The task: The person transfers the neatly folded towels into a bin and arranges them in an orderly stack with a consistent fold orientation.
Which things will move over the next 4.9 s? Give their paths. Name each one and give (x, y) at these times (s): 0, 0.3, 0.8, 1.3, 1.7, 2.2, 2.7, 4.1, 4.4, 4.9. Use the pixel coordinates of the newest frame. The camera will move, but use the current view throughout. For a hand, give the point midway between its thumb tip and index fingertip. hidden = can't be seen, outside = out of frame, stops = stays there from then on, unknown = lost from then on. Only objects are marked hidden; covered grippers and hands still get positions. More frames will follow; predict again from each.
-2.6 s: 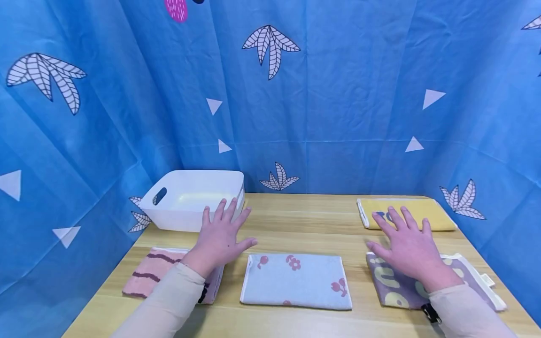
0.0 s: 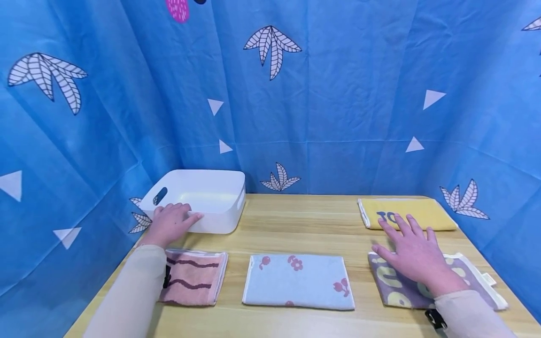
white plastic bin: (196, 200) (198, 201) (208, 203) (224, 203) (246, 205) (263, 206) (271, 206) (306, 206) stops
left hand: (192, 218) (197, 218) (210, 218) (228, 219) (250, 223) (268, 224) (278, 225) (311, 225) stops

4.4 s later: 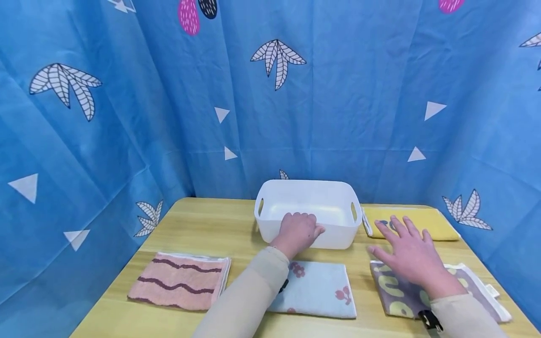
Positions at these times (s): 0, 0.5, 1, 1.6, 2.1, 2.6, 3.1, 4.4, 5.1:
left hand: (315, 231) (317, 230) (312, 227) (299, 220) (284, 217) (265, 226) (252, 247) (254, 286) (253, 287)

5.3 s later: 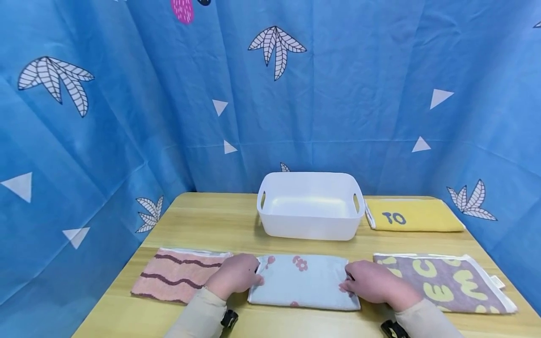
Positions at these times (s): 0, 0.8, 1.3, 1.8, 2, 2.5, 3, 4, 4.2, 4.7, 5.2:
light blue floral towel: (303, 281) (304, 277) (304, 268) (303, 260) (304, 253) (307, 232) (308, 215) (308, 194) stops
left hand: (255, 283) (256, 276) (257, 265) (256, 256) (256, 248) (259, 229) (261, 213) (264, 190) (265, 188) (269, 189) (269, 190)
right hand: (342, 288) (346, 276) (348, 269) (349, 261) (349, 257) (352, 235) (352, 217) (347, 197) (347, 195) stops

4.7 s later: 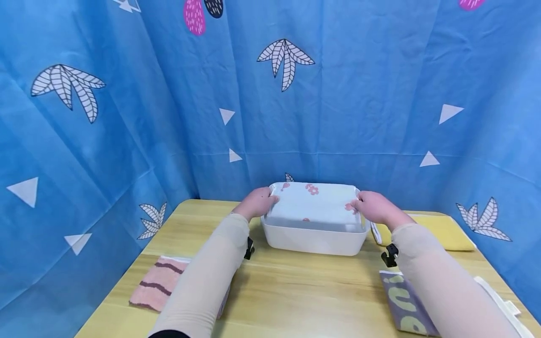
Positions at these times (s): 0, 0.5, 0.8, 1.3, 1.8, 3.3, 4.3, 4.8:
light blue floral towel: (314, 205) (314, 205) (313, 221) stops
pink striped towel: (162, 281) (162, 281) (162, 281) (162, 281) (162, 281) (162, 281) (162, 281) (184, 287)
left hand: (273, 199) (274, 200) (273, 203) (274, 203) (273, 203) (274, 211) (220, 242) (205, 270)
right hand: (352, 206) (351, 206) (354, 207) (352, 208) (359, 203) (364, 211) stops

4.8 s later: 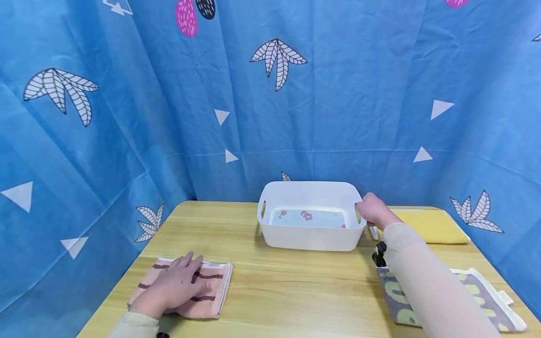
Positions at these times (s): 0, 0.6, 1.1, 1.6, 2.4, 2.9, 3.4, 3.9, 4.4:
pink striped towel: (182, 287) (181, 288) (183, 288) (197, 286) (233, 286) (254, 285) (278, 287) (305, 288) (312, 287)
left hand: (202, 270) (203, 281) (206, 281) (219, 280) (253, 281) (276, 280) (300, 281) (327, 280) (331, 279)

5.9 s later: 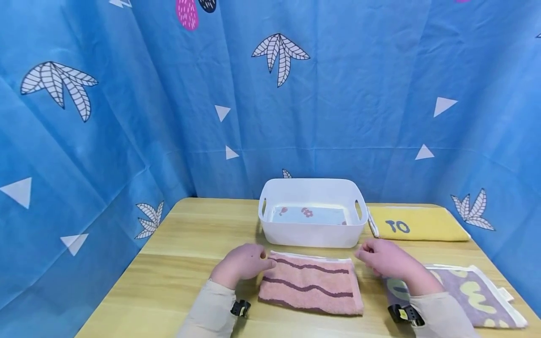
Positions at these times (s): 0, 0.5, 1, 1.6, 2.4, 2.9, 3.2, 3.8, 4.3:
pink striped towel: (310, 283) (311, 284) (311, 284) (311, 284) (311, 270) (312, 256) (312, 244) (311, 213) (310, 203)
left hand: (266, 266) (263, 277) (264, 281) (263, 282) (266, 267) (265, 249) (266, 234) (266, 209) (266, 199)
right hand: (357, 259) (351, 278) (350, 285) (350, 286) (345, 266) (346, 250) (349, 238) (351, 208) (347, 200)

